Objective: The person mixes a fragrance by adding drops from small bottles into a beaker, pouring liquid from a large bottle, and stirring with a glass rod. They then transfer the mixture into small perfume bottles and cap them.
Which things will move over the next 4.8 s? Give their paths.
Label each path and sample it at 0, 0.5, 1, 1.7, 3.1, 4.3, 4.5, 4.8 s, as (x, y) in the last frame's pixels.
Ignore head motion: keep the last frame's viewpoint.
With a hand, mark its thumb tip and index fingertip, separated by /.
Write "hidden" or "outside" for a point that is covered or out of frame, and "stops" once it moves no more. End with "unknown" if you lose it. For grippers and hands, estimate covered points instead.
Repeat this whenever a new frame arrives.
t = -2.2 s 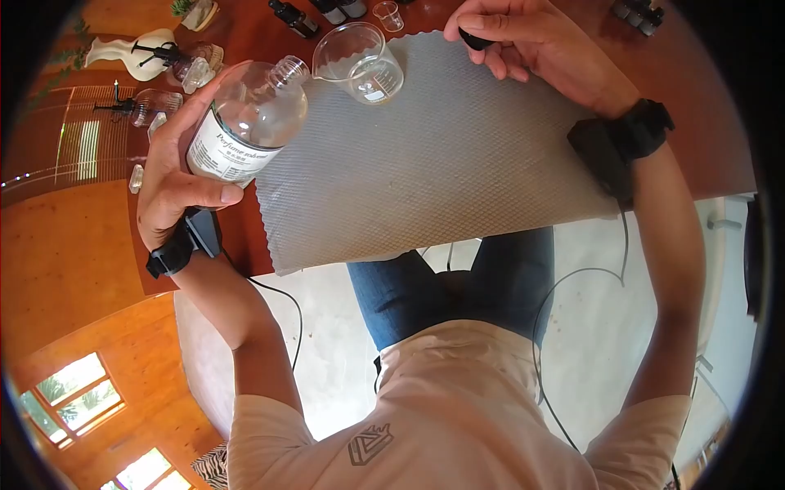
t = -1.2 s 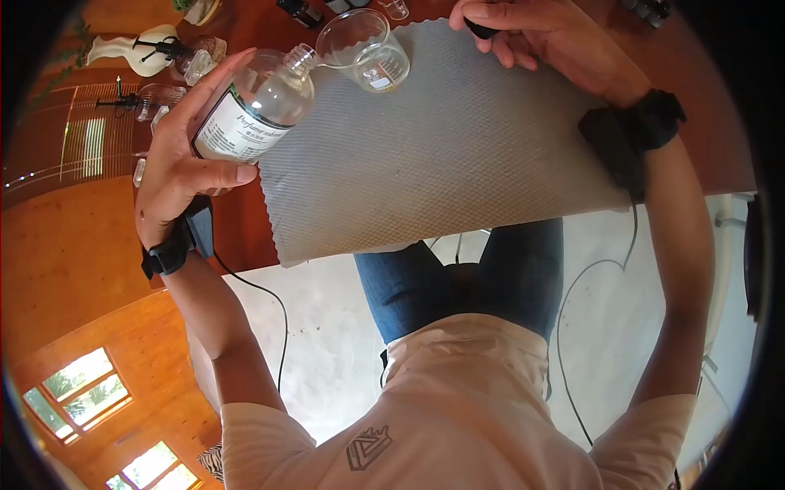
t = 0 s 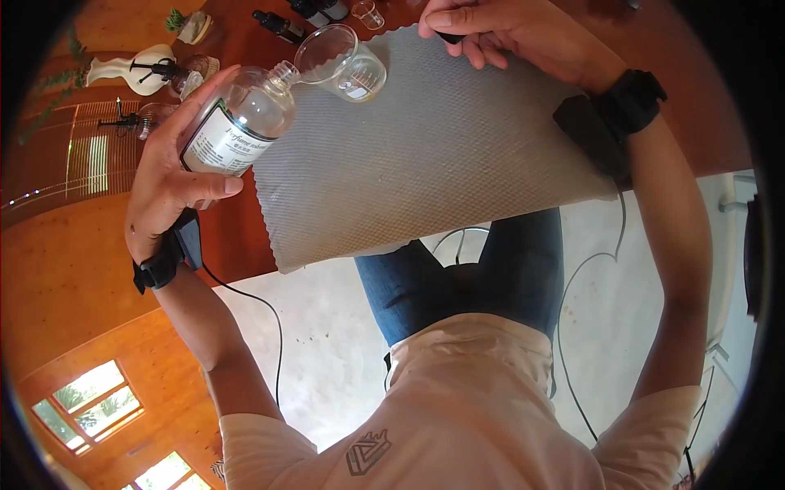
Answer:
large clear bottle with white label: (239, 122) (237, 122) (236, 121) (215, 91) (190, 105) (171, 106) (130, 47) (199, 6)
black screw cap: (449, 36) (455, 40) (456, 42) (455, 35) (96, 128) (88, 34) hidden hidden
left hand: (238, 190)/(235, 73) (234, 189)/(234, 72) (233, 187)/(233, 68) (232, 152)/(210, 54) (214, 158)/(169, 76) (207, 141)/(162, 78) (220, 106)/(172, 80) (258, 109)/(245, 58)
right hand: (436, 17)/(438, 39) (438, 23)/(443, 46) (439, 26)/(442, 47) (436, 23)/(431, 42) (124, 118)/(130, 94) (125, 81)/(138, 66) unknown

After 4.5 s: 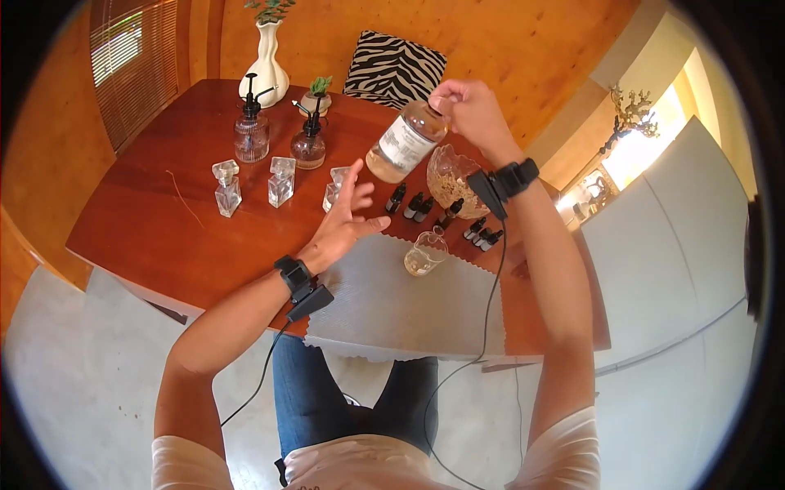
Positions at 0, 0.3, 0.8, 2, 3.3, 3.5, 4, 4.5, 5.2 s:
large clear bottle with white label: (406, 142) (392, 142) hidden (386, 150) stops
black screw cap: (435, 108) hidden hidden (398, 119) stops
glass stirring rod: hidden hidden hidden (558, 230) (454, 243) stops
left hand: (385, 222)/(357, 164) (388, 240)/(394, 207) (380, 243)/(393, 230) (394, 245)/(402, 237) (430, 274)/(437, 239) stops
right hand: (432, 102)/(432, 104) (398, 110)/(404, 110) (403, 144)/(396, 103) (564, 212)/(566, 219) (464, 224)/(453, 236) (465, 227)/(456, 238) (464, 225)/(456, 235) (461, 226)/(457, 239) (455, 234)/(452, 241)

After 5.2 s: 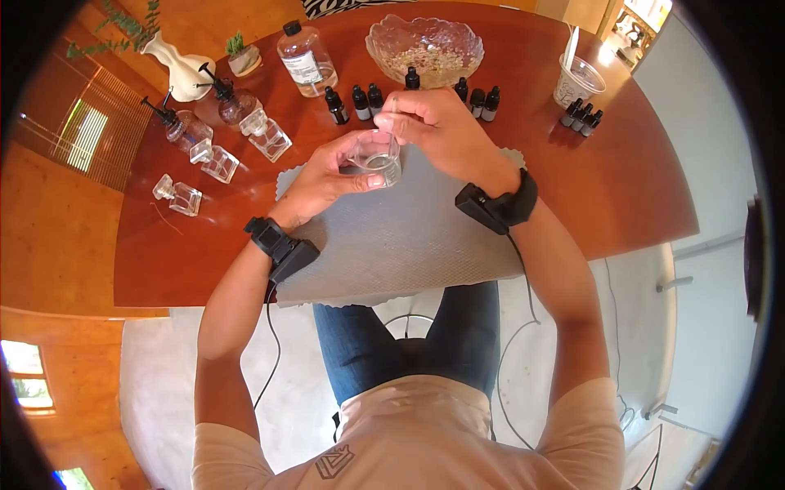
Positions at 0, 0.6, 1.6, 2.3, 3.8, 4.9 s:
small glass beaker: (378, 160) (376, 160) (370, 166) (373, 163) (363, 154) (374, 156)
glass stirring rod: (392, 132) (388, 135) (385, 137) (385, 137) hidden (357, 137)
left hand: (384, 182)/(388, 139) (380, 183)/(386, 138) (379, 185)/(385, 138) (380, 185)/(385, 137) (361, 194)/(366, 147) (372, 188)/(379, 145)
right hand: (380, 123)/(391, 131) (380, 123)/(384, 132) (378, 124)/(380, 136) (377, 121)/(381, 139) (277, 110)/(279, 105) (361, 106)/(368, 111)

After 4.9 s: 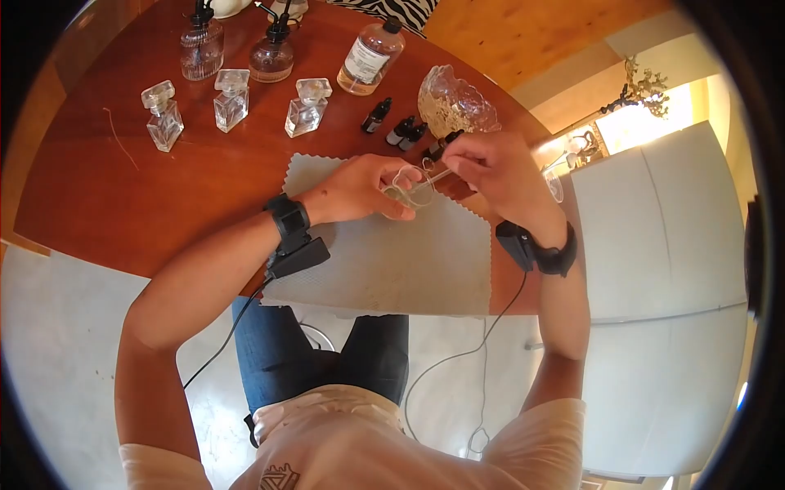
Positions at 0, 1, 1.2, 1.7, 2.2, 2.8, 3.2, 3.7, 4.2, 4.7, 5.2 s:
glass stirring rod: (437, 178) (404, 183) (431, 194) (447, 193) (458, 188) stops
left hand: (410, 219)/(416, 181) (391, 214)/(396, 187) (406, 218)/(412, 186) (414, 221)/(420, 183) stops
right hand: (459, 160)/(457, 165) (409, 194)/(411, 178) (440, 175)/(440, 172) (459, 180)/(453, 182) stops

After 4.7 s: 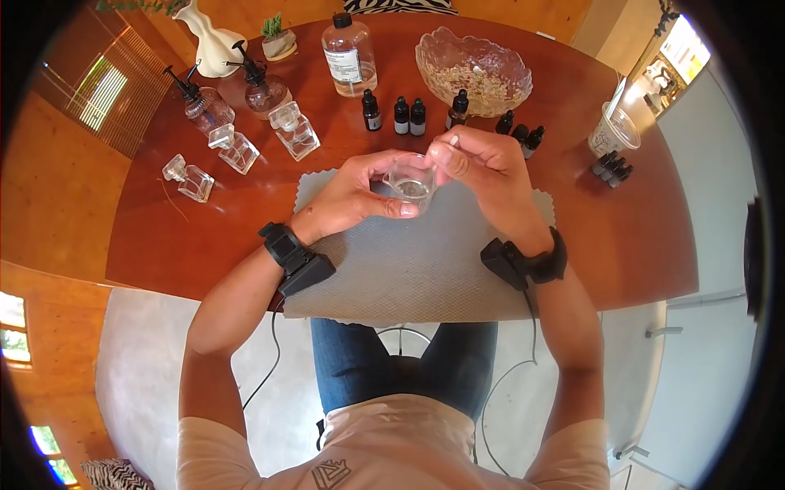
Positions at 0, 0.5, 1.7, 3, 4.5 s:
right hand: (435, 147)/(437, 161) (434, 147)/(437, 160) (428, 155)/(430, 162) (431, 158)/(435, 167) (432, 162)/(431, 170)

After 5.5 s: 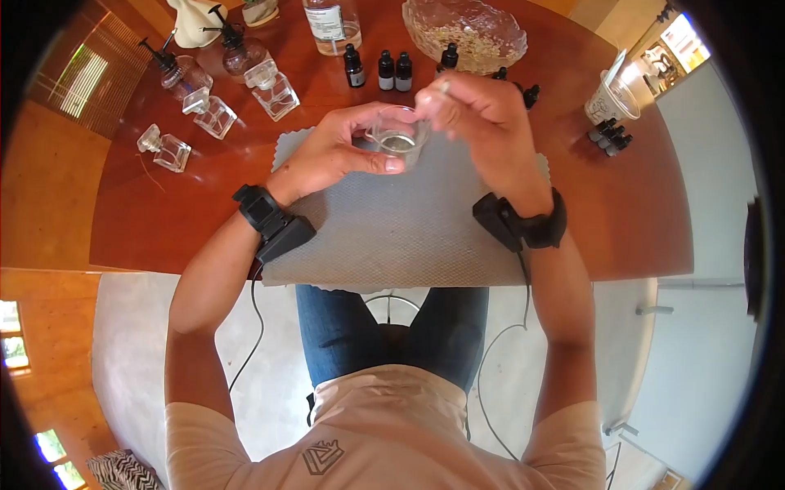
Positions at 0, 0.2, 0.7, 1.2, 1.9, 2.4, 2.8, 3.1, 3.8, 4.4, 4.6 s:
glass stirring rod: (427, 113) (402, 125) (421, 115) (413, 120) (417, 118) (426, 111) (425, 112) (428, 108) (412, 113) (423, 115) (408, 119)

